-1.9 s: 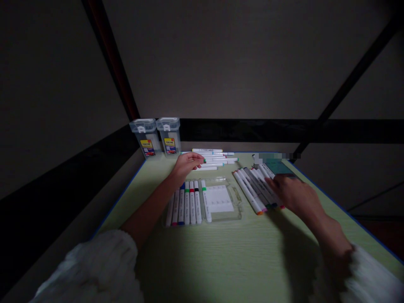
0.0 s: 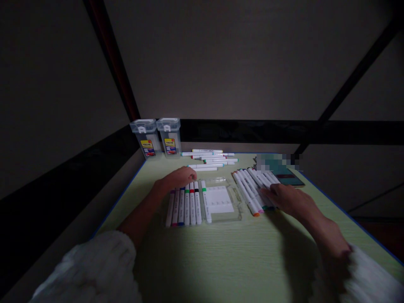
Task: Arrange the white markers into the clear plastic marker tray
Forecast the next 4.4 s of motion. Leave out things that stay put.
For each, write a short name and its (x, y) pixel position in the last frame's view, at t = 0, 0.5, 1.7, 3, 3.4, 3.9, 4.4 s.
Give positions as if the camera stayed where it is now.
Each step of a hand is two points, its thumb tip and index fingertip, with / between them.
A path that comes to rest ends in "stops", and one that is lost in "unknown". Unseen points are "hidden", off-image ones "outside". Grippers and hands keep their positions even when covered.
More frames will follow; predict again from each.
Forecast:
white marker with pale cap: (205, 169) (205, 169) (205, 169) (204, 170) (204, 171) (209, 170) (216, 181)
left hand: (192, 179)/(196, 183) (191, 179)/(195, 182) (189, 171)/(190, 170) (190, 173)/(190, 173) (190, 172)/(190, 171) (195, 172)/(193, 170) (199, 179)/(199, 176)
right hand: (264, 190)/(273, 199) (263, 190)/(273, 198) (262, 187)/(269, 190) (227, 213)/(233, 214) (227, 214)/(233, 215) (234, 200)/(236, 205) (240, 193)/(239, 185)

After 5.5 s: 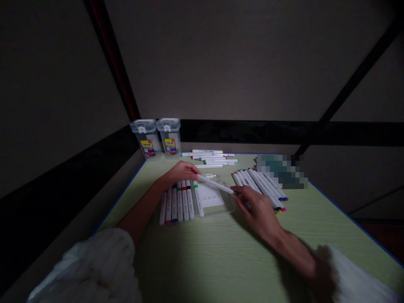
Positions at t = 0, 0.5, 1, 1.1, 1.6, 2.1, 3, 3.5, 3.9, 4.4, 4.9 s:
white marker with pale cap: (216, 185) (212, 189) (209, 190) (209, 190) (207, 192) (205, 193) (204, 195) stops
right hand: (235, 197)/(230, 193) (228, 205)/(222, 201) (222, 209)/(216, 204) (221, 209)/(215, 205) (214, 211)/(210, 207) (212, 212)/(207, 209) (209, 218)/(204, 211) stops

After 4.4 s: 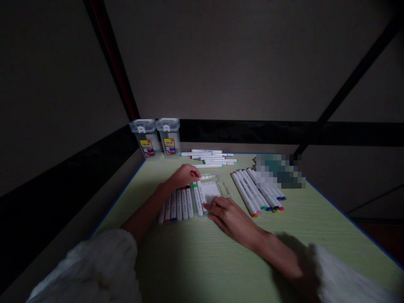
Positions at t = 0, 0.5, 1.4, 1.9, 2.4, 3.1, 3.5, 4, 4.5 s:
left hand: (198, 180)/(201, 180) (198, 179)/(200, 179) (198, 179)/(198, 179) (194, 172)/(197, 166) (194, 173)/(194, 163) (195, 173)/(197, 171) stops

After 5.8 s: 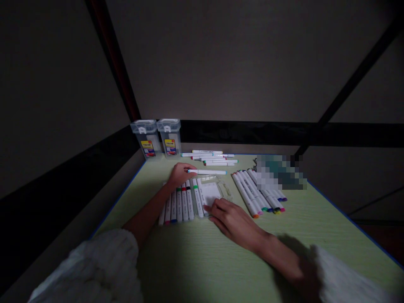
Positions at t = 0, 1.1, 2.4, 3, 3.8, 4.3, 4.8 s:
white marker with turquoise cap: (207, 172) (201, 165) (210, 174) (208, 181) (206, 186) (205, 188) (207, 191)
left hand: (196, 174)/(197, 171) (197, 166)/(194, 163) (197, 164)/(194, 167) (195, 163)/(194, 168) (197, 165)/(200, 165) (201, 171)/(197, 165) (201, 173)/(201, 170)
right hand: (211, 218)/(204, 210) (211, 219)/(204, 209) (229, 201)/(219, 192) (230, 206)/(215, 197) (221, 210)/(207, 203) (216, 212)/(206, 206) (214, 215)/(206, 204)

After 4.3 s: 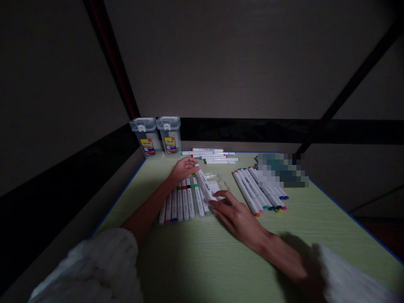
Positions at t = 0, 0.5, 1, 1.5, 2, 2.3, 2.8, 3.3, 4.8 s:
white marker with turquoise cap: (206, 187) (208, 190) (208, 192) (208, 192) (208, 193) (208, 193) (208, 193) (208, 193) (215, 184)
left hand: (201, 170)/(197, 164) (202, 171)/(201, 168) (203, 176)/(203, 170) stops
right hand: (217, 211)/(207, 205) (214, 214)/(207, 202) (213, 215)/(207, 199) (212, 217)/(205, 199) (213, 216)/(206, 198) (213, 216)/(207, 198) (213, 216)/(206, 198) (212, 216)/(207, 200) (226, 204)/(217, 198)

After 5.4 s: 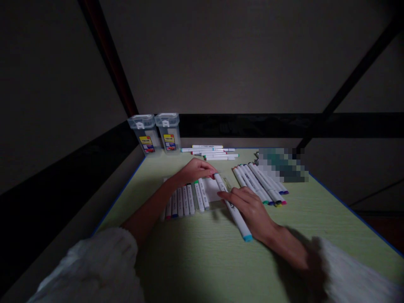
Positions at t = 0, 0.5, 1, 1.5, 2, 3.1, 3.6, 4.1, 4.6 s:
white marker with turquoise cap: (231, 205) (221, 228) (209, 214) (220, 179) (243, 171) (246, 178) (245, 180) hidden hidden
left hand: (215, 173)/(218, 175) (222, 184)/(227, 187) (223, 193)/(230, 196) (204, 177)/(206, 176) (200, 174)/(201, 173) (189, 175)/(190, 177) (182, 173)/(185, 177) (182, 173)/(185, 177) (189, 172)/(195, 173)
right hand: (229, 203)/(218, 196) (224, 205)/(217, 197) (221, 208)/(223, 203) (228, 194)/(237, 197) (247, 183)/(252, 187) (252, 189)/(257, 186) (255, 188)/(258, 184) (240, 194)/(239, 190) (224, 211)/(227, 214)

